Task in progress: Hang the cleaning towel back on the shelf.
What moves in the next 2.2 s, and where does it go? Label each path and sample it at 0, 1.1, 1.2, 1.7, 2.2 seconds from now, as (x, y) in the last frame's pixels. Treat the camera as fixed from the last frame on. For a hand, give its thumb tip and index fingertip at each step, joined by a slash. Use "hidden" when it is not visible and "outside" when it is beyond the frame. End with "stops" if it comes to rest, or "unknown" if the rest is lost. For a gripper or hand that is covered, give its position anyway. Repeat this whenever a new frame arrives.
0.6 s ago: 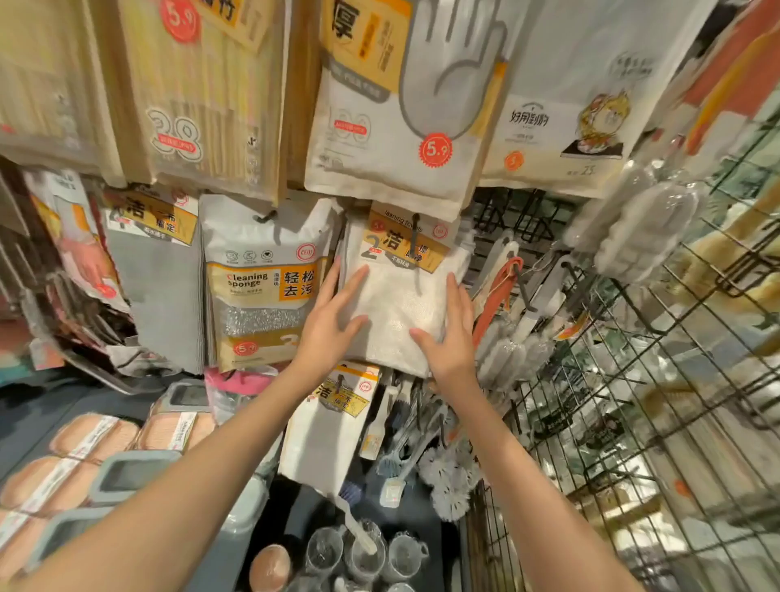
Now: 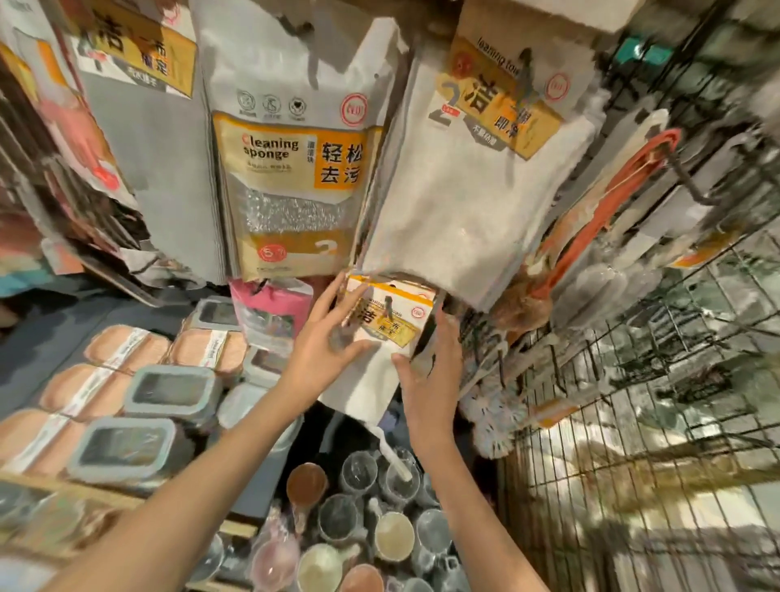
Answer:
small white cleaning towel pack with yellow label: (375, 348) (378, 328) stops
left hand: (371, 341)/(358, 276) (367, 317)/(367, 275) (369, 315)/(369, 283) (373, 310)/(370, 277) (380, 334)/(365, 277)
right hand: (397, 352)/(434, 306) (395, 327)/(419, 285) (398, 325)/(420, 288) (400, 319)/(422, 290) (397, 333)/(425, 287)

